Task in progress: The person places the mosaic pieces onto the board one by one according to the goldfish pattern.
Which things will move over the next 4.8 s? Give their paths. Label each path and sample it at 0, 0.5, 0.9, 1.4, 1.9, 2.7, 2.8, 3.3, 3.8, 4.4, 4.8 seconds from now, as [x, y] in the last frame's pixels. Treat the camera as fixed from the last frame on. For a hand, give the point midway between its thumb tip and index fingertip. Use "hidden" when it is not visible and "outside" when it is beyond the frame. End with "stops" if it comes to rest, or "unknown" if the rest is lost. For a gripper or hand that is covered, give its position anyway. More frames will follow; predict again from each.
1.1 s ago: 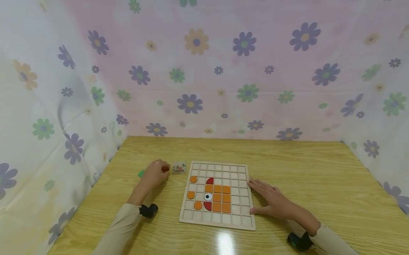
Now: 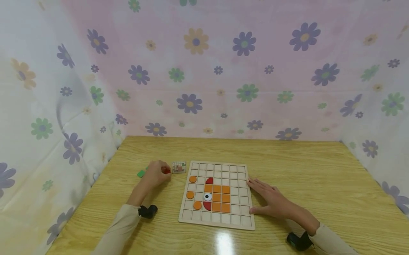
red quarter-circle mosaic piece: [166, 171] [177, 175] [196, 184] [216, 196] [231, 203] [236, 210] [235, 209] [236, 210] [235, 210] [235, 210] [237, 214]
left hand: [174, 173] [185, 176] [203, 187] [224, 199] [239, 208] [243, 210] [242, 211] [242, 211] [243, 212] [243, 210] [244, 214]

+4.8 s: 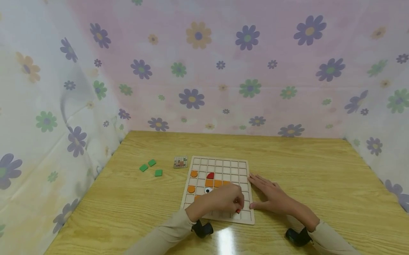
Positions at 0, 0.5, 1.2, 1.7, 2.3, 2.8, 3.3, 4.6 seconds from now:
green square mosaic piece: [158, 173] [158, 173] [158, 173] [158, 173] [158, 173] [158, 173] [156, 173] [195, 163]
left hand: [245, 210] [243, 209] [242, 207] [239, 204] [198, 183] [168, 174] [162, 174] [199, 165]

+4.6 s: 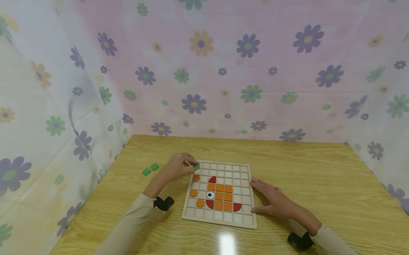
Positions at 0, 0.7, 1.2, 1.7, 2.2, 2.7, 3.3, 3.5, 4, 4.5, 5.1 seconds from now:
green square mosaic piece: [197, 166] [226, 168] [235, 172] stops
left hand: [201, 168] [231, 170] [240, 174] [243, 176] [242, 176] [243, 177] [230, 171] [221, 170] [198, 169] [178, 166] [154, 167]

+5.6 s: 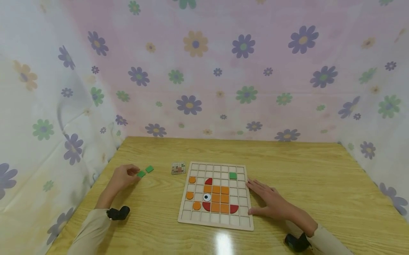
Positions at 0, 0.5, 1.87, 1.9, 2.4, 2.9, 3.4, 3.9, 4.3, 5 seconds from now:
green square mosaic piece: [141, 174] [140, 174] [186, 172] [187, 173] [207, 174] [222, 177] [231, 179] [234, 184] stops
left hand: [143, 175] [146, 176] [192, 174] [193, 174] [213, 178] [228, 180] [238, 183] [240, 186] [241, 185] [224, 176]

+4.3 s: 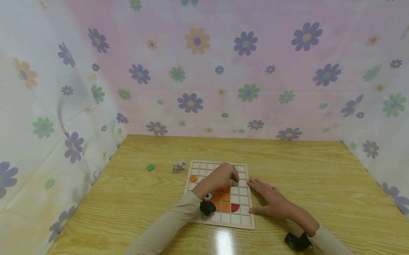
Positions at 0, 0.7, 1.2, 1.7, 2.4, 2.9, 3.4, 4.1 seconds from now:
green square mosaic piece: [151, 167] [151, 167] [151, 167] [151, 166] [151, 165] [153, 167] [167, 162] hidden
left hand: [242, 184] [225, 175] [194, 169] [164, 162] [155, 165] [157, 167] [172, 163] unknown

